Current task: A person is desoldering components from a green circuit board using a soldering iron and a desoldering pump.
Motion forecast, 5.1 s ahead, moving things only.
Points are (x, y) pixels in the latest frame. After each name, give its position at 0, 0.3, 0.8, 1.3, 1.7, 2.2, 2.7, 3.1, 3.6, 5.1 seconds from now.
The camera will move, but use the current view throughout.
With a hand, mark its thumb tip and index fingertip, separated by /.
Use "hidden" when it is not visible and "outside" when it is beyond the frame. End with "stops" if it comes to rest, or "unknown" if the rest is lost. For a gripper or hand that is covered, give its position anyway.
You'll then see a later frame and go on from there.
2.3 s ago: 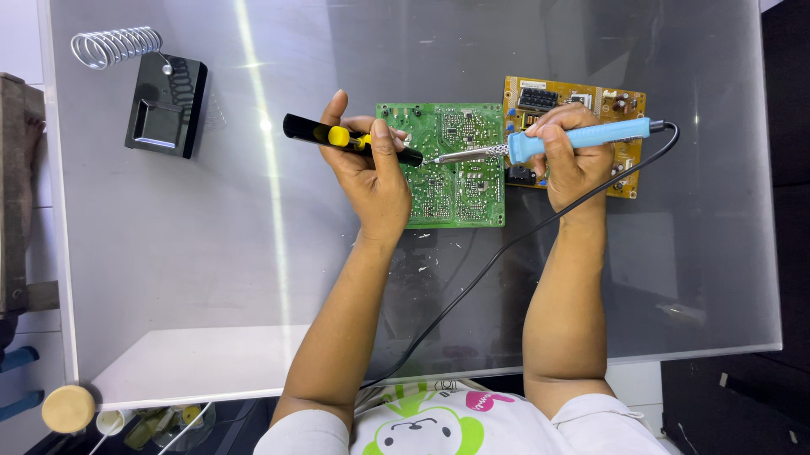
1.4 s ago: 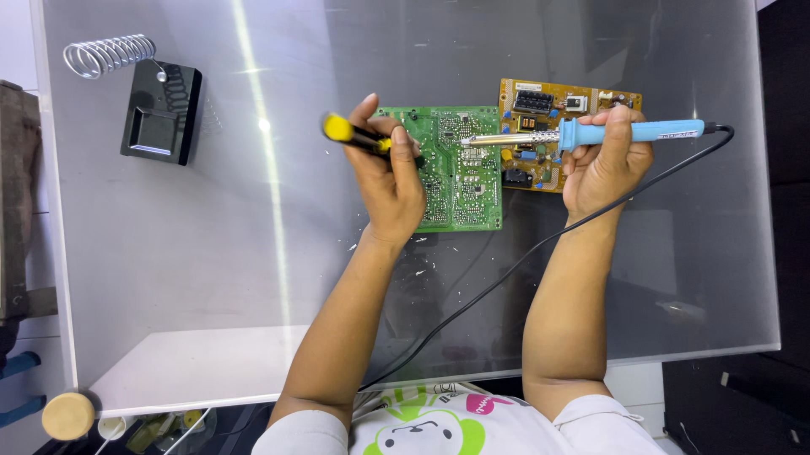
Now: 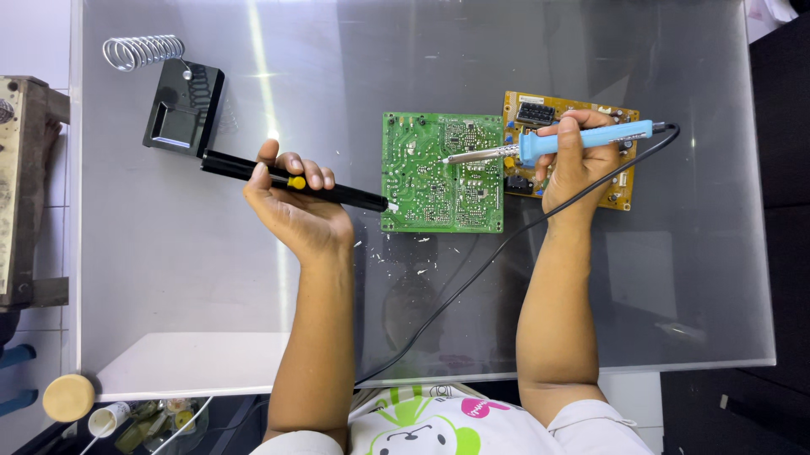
black and yellow desoldering pump: (297, 183) (303, 170) (313, 169) (303, 169) (310, 157) (347, 134) (362, 132) (390, 136) (323, 188) (435, 249)
blue-handled soldering iron: (551, 144) (549, 144) (548, 145) (546, 144) (547, 147) (546, 146) (546, 149) (579, 143) (548, 145) (587, 146)
left hand: (259, 170)/(266, 148) (301, 155)/(275, 143) (324, 154)/(298, 135) (317, 155)/(293, 135) (324, 143)/(298, 123) (365, 121)/(338, 98) (380, 118)/(355, 96) (417, 129)/(402, 104) (260, 187)/(353, 207) (491, 242)/(527, 235)
right hand: (570, 118)/(567, 120) (567, 117)/(565, 119) (568, 119)/(564, 121) (567, 118)/(562, 122) (562, 122)/(561, 124) (561, 126)/(564, 125) (560, 130)/(563, 127) (609, 124)/(606, 123) (564, 124)/(565, 123) (613, 134)/(616, 132)

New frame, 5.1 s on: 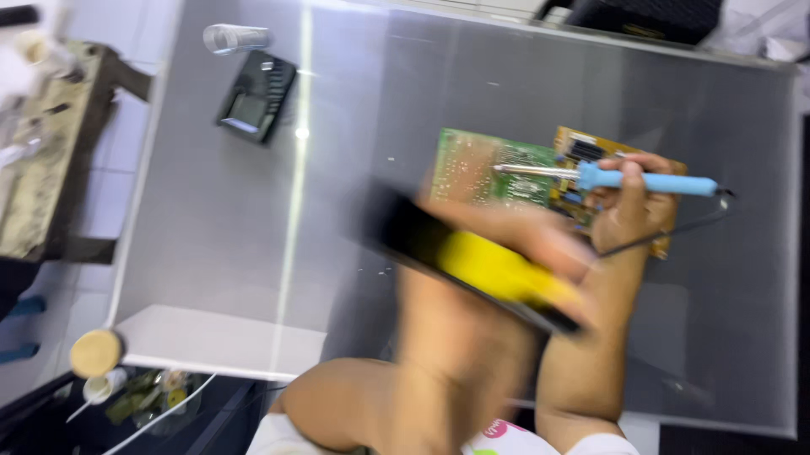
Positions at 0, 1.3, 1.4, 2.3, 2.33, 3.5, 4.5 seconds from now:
black and yellow desoldering pump: (468, 263) (359, 165) (360, 163) (385, 147) (386, 147) (415, 153) (335, 187)
blue-handled soldering iron: (605, 178) (563, 173) (563, 173) (560, 174) (560, 174) (594, 176) (559, 180)
left hand: (523, 260)/(556, 256) (370, 157)/(348, 135) (373, 154)/(350, 132) (403, 137)/(386, 116) (404, 137)/(386, 116) (440, 157)/(439, 134) (298, 169)/(316, 159)
right hand: (631, 168)/(634, 167) (584, 154)/(581, 153) (583, 154)/(580, 153) (568, 155)/(569, 158) (568, 156)/(569, 158) (607, 159)/(612, 157) (557, 163)/(558, 160)

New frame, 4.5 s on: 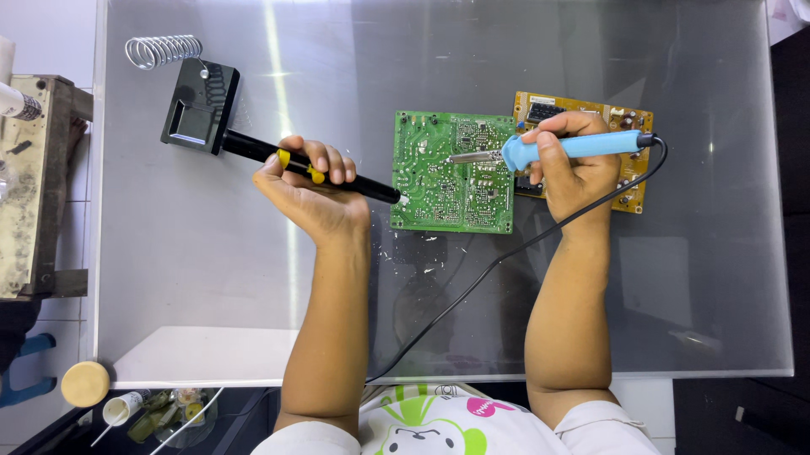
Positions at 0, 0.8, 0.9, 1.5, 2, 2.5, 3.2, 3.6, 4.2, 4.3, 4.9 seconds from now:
black and yellow desoldering pump: (314, 172) (331, 159) (330, 159) (331, 156) (330, 158) (338, 149) (361, 137) (383, 132) (324, 179) (318, 174) (327, 166)
blue-handled soldering iron: (547, 150) (544, 150) (544, 150) (554, 139) (551, 140) (551, 142) (549, 144) (578, 139) (566, 143) (566, 142) (555, 143)
left hand: (274, 155)/(292, 143) (326, 151)/(319, 138) (327, 150)/(320, 137) (337, 144)/(315, 131) (336, 145)/(315, 133) (350, 134)/(324, 123) (376, 123)/(352, 108) (402, 125)/(383, 105) (249, 184)/(340, 192) (268, 160)/(316, 152) (282, 151)/(301, 142)
right hand: (543, 132)/(545, 130) (541, 132)/(543, 129) (542, 132)/(544, 129) (573, 109)/(559, 126) (574, 109)/(556, 126) (575, 111)/(559, 128) (576, 114)/(557, 132) (615, 117)/(590, 131) (597, 114)/(579, 128) (597, 115)/(579, 130) (583, 112)/(568, 127)

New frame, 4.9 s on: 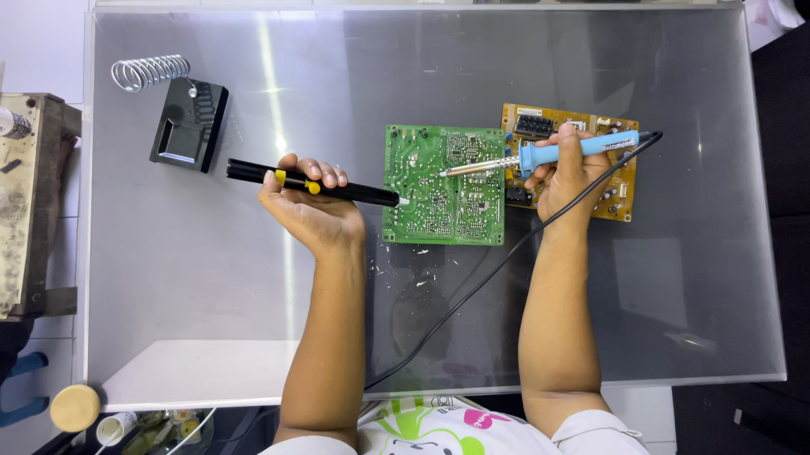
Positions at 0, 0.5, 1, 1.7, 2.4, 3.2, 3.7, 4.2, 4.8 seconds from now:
black and yellow desoldering pump: (315, 185) (320, 186) (322, 184) (339, 165) (368, 155) (307, 197) (307, 192) (323, 193) (330, 187)
left hand: (269, 172)/(288, 162) (300, 170)/(298, 165) (323, 170)/(303, 166) (349, 149)/(324, 140) (385, 147)/(371, 128) (275, 183)/(282, 179) (274, 182)/(287, 175) (331, 176)/(317, 171) (350, 174)/(318, 165)
right hand: (568, 125)/(554, 140) (566, 126)/(551, 140) (562, 126)/(549, 140) (558, 129)/(546, 144) (591, 130)/(572, 141) (567, 127)/(553, 141) (566, 128)/(552, 140) (565, 128)/(551, 141) (555, 132)/(544, 144)

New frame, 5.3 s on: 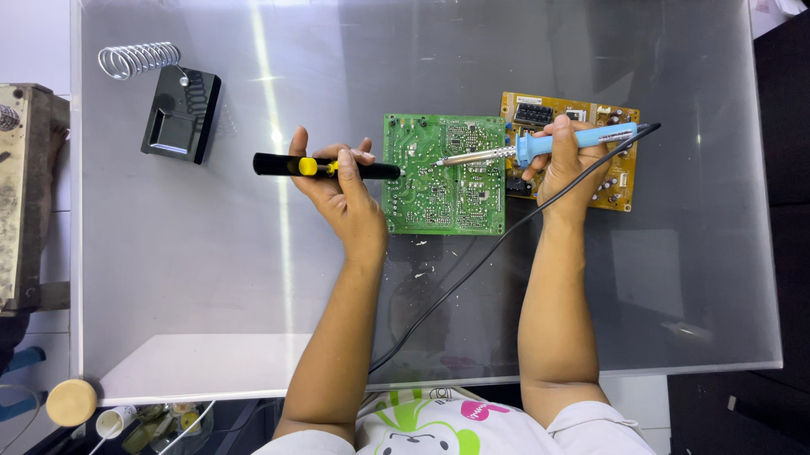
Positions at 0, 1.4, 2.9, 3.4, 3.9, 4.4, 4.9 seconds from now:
black and yellow desoldering pump: (328, 168) (315, 192) (348, 154) (354, 152) (347, 161) (310, 191) (314, 182)
left hand: (342, 155)/(300, 136) (248, 172)/(329, 195) (352, 138)/(322, 124) (361, 139)/(335, 122) (345, 164)/(363, 148) (282, 177)/(280, 159) (279, 166)/(292, 155)
right hand: (562, 119)/(547, 132) (582, 115)/(563, 128) (566, 116)/(552, 128) (569, 117)/(557, 129) (589, 117)/(570, 127) (578, 117)/(563, 127) (574, 115)/(560, 126)

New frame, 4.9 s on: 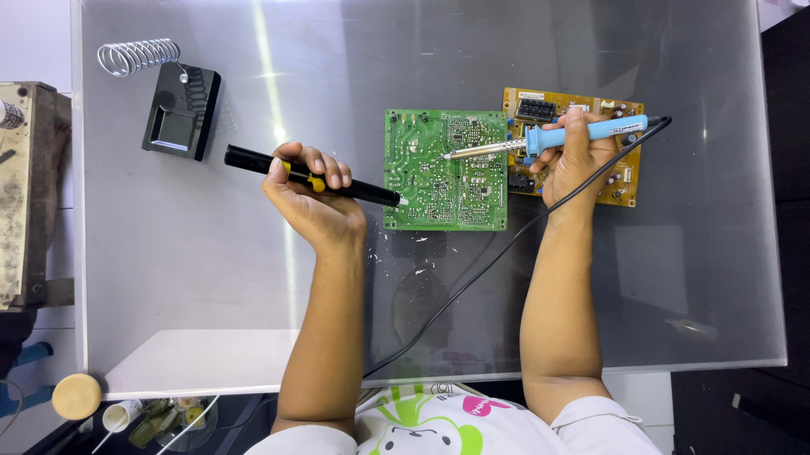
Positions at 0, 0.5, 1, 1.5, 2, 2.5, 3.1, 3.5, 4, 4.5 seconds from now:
black and yellow desoldering pump: (314, 178) (324, 164) (350, 146) (382, 130) (323, 190) (316, 182) (327, 162) (330, 143) (355, 127) (376, 115)
blue-handled soldering iron: (549, 139) (547, 139) (546, 141) (566, 136) (555, 137) (549, 138) (546, 138) (546, 138) (545, 140) (572, 135)
left hand: (278, 162)/(291, 151) (334, 152)/(308, 137) (362, 130)/(327, 114) (403, 120)/(377, 94) (250, 181)/(335, 200) (281, 163)/(288, 155) (342, 155)/(309, 132) (345, 132)/(303, 110) (372, 115)/(332, 92) (399, 110)/(371, 78)
right hand: (577, 110)/(563, 122) (574, 110)/(560, 122) (574, 113)/(557, 122) (605, 113)/(584, 121) (587, 111)/(569, 120) (578, 111)/(562, 118) (574, 112)/(560, 121) (571, 113)/(558, 122) (570, 118)/(558, 123) (609, 115)/(596, 122)

